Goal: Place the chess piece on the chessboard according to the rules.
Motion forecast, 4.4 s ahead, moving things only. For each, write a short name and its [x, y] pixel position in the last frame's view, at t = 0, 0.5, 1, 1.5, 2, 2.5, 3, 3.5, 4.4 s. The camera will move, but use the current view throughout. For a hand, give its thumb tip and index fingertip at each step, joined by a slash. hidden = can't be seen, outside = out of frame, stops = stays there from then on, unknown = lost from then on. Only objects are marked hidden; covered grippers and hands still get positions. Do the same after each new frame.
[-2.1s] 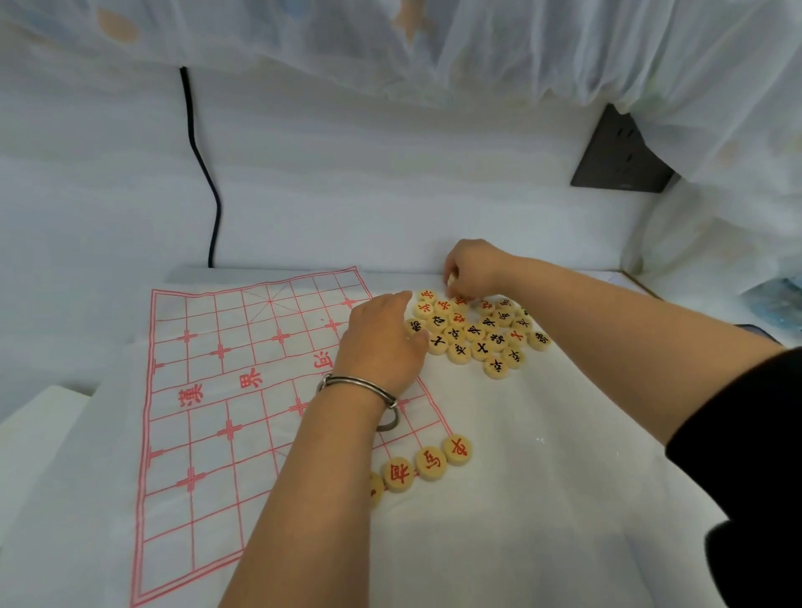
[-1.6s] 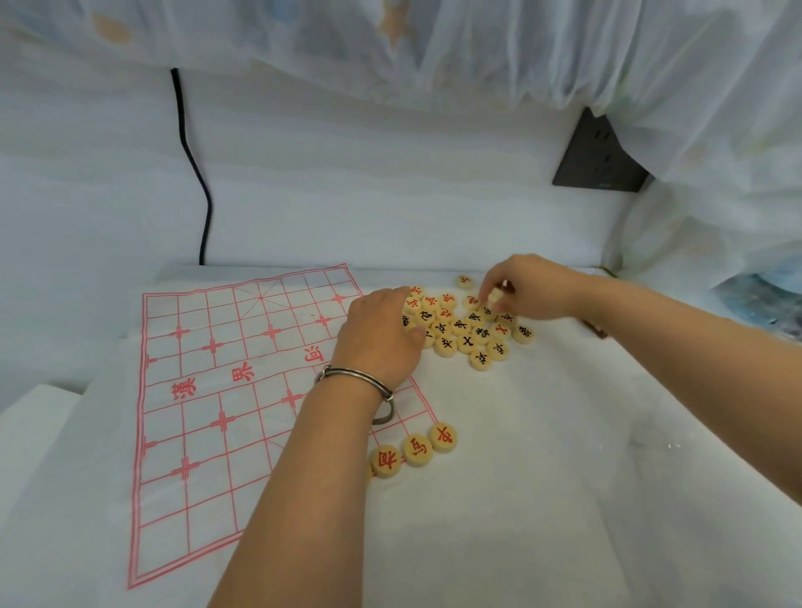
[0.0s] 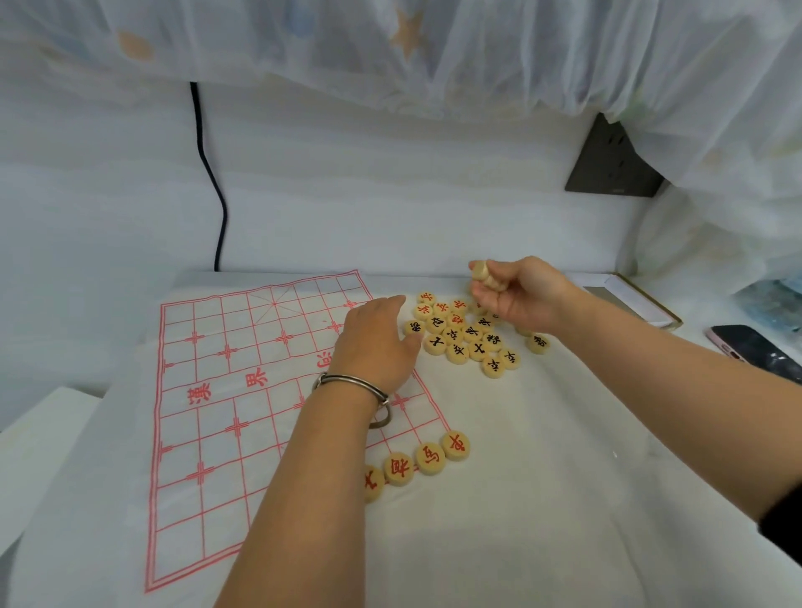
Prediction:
red elephant chess piece: hidden hidden hidden hidden hidden [342, 384] [247, 523] [250, 539] [250, 539]
red horse chess piece: hidden hidden hidden hidden hidden hidden hidden [303, 418] [196, 550]
left hand: [419, 325]/[403, 288] [415, 326]/[401, 290] [414, 330]/[401, 290] [260, 429]/[256, 363] [206, 564]/[201, 474] [249, 581]/[252, 474] [181, 602]/[173, 485] outside/[222, 500] outside/[148, 498]
right hand: [483, 268]/[470, 267] [514, 239]/[500, 233] [483, 267]/[475, 271] [335, 372]/[326, 358] [287, 513]/[263, 502] [341, 360]/[307, 380] [223, 557]/[218, 509] [290, 388]/[269, 407] [183, 517]/[173, 517]

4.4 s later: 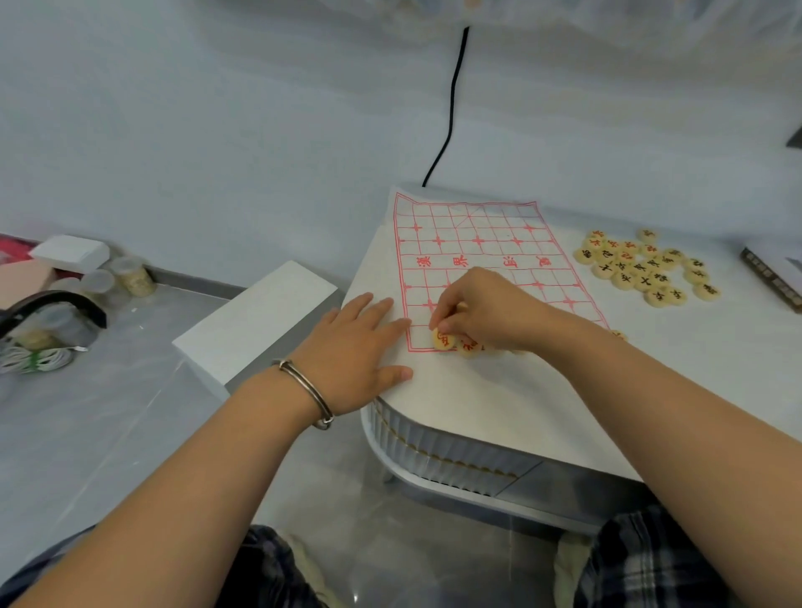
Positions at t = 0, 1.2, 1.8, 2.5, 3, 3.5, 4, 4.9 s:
red chariot chess piece: hidden [453, 291] [411, 343] [413, 348] stops
left hand: [412, 362]/[412, 306] [390, 366]/[387, 302] [391, 365]/[385, 306] [456, 336]/[440, 275] [580, 325]/[565, 267] [619, 285]/[607, 245] [608, 275]/[599, 239] [543, 267]/[532, 231]
right hand: [435, 320]/[423, 321] [452, 294]/[423, 289] [403, 336]/[400, 333] [484, 292]/[471, 297] [611, 289]/[585, 292] [674, 263]/[654, 254] [664, 248]/[650, 237] [590, 252]/[589, 246]

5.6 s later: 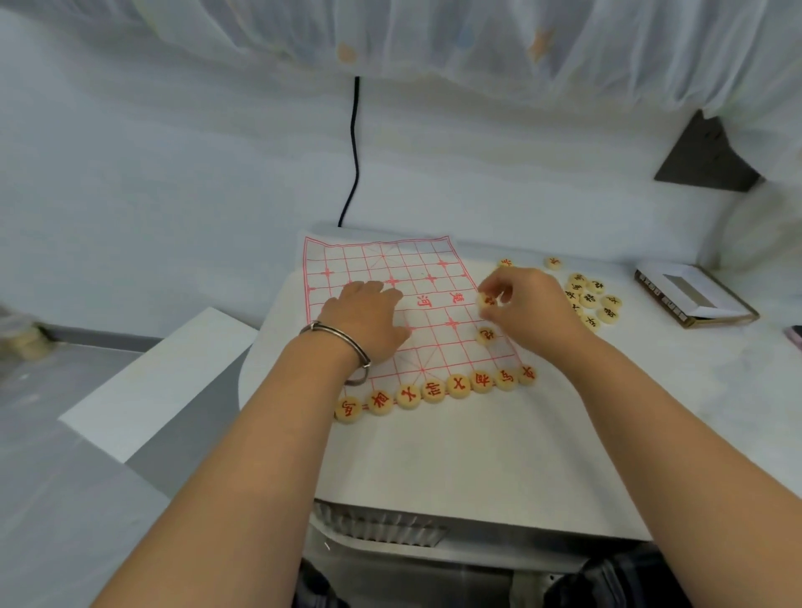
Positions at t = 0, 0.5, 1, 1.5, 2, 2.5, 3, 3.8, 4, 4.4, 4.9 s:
red cannon chess piece: [487, 300] [384, 336] [345, 352] [339, 356] stops
left hand: [406, 324]/[400, 286] [310, 328]/[335, 306] [322, 367]/[322, 315] [331, 357]/[329, 303] [428, 342]/[429, 298] [460, 351]/[456, 320] [488, 314]/[480, 274] [501, 305]/[493, 269] [502, 311]/[494, 274] [501, 305]/[490, 264] [497, 302]/[486, 262]
right hand: [481, 306]/[478, 286] [380, 339]/[367, 319] [338, 357]/[332, 334] [357, 342]/[350, 317] [507, 323]/[486, 308] [484, 340]/[479, 319] [514, 299]/[506, 297] [565, 261]/[547, 255] [552, 264]/[547, 260] [545, 263]/[530, 256] [518, 260]/[517, 257]

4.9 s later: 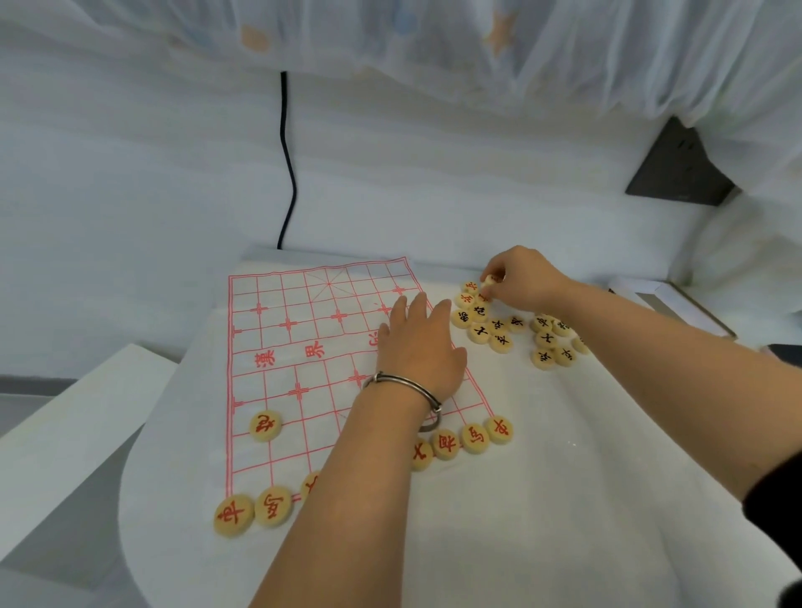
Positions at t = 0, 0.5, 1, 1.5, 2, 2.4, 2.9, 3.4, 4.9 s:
red soldier chess piece: hidden hidden hidden [463, 278] [418, 283] [292, 343] [234, 391] [235, 399] [235, 399]
left hand: [460, 340]/[447, 291] [460, 340]/[445, 290] [457, 339]/[438, 288] [452, 340]/[435, 291] [355, 333]/[340, 278] [197, 383]/[205, 339] [177, 416]/[185, 360] [206, 422]/[229, 350] [315, 402]/[337, 340]
right hand: [484, 284]/[482, 280] [476, 295]/[493, 302] [456, 299]/[458, 295] [468, 281]/[460, 279] [424, 286]/[414, 280] [287, 350]/[272, 329] [229, 401]/[213, 387] [285, 385]/[281, 361] [404, 289]/[383, 308]

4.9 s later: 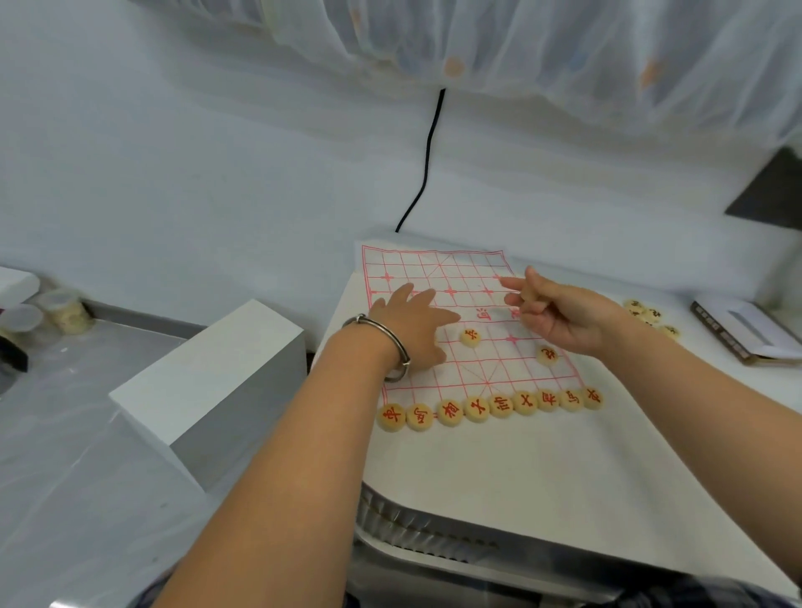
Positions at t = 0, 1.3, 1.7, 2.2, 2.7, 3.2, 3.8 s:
red soldier chess piece: hidden [585, 313] [569, 309] [554, 333] [558, 337] hidden hidden
left hand: [445, 351]/[460, 307] [513, 350]/[508, 318] [513, 346]/[517, 323] [513, 349]/[519, 328] [524, 342]/[532, 310] [568, 328]/[569, 297] [561, 324]/[573, 314]
right hand: [523, 272]/[501, 286] [569, 305]/[549, 301] [563, 310]/[550, 306] [548, 325]/[550, 325] [618, 299]/[596, 298] [695, 331]/[703, 329] [665, 292]/[645, 307]

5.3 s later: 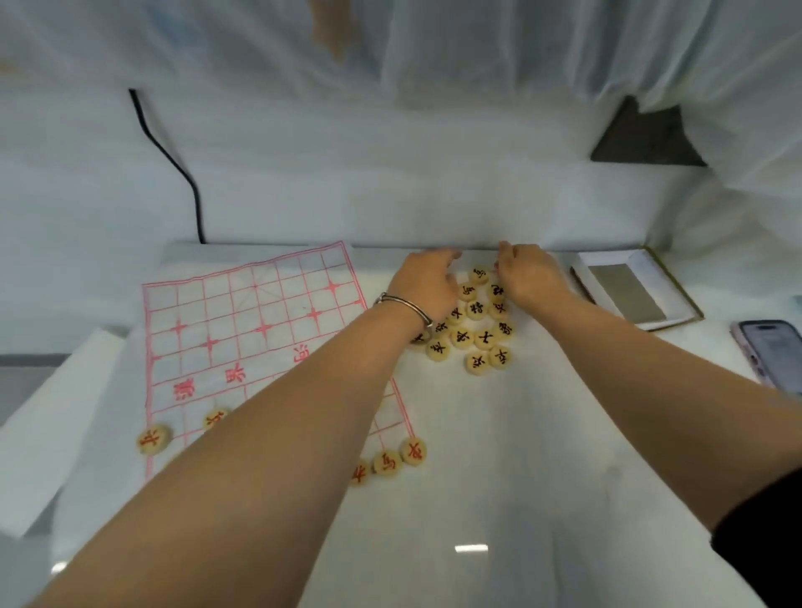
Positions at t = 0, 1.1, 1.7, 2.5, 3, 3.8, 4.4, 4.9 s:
black-lettered chess piece: hidden hidden hidden [489, 249] [527, 286] [542, 339] [498, 357] hidden
black-lettered chess piece: [477, 362] [477, 362] [477, 362] [477, 362] [477, 362] [476, 364] [448, 349] [403, 321]
left hand: [446, 274]/[455, 251] [422, 324]/[425, 292] [414, 306]/[409, 289] [388, 321]/[397, 297] [456, 354]/[448, 337] [477, 354]/[460, 348] [463, 347]/[446, 336] [412, 310]/[400, 310]
right hand: [511, 252]/[503, 259] [489, 287]/[493, 301] [462, 288]/[452, 288] [478, 252]/[483, 251] [521, 306]/[514, 288] [525, 343]/[515, 331] [495, 379]/[503, 359] [492, 326]/[495, 317]

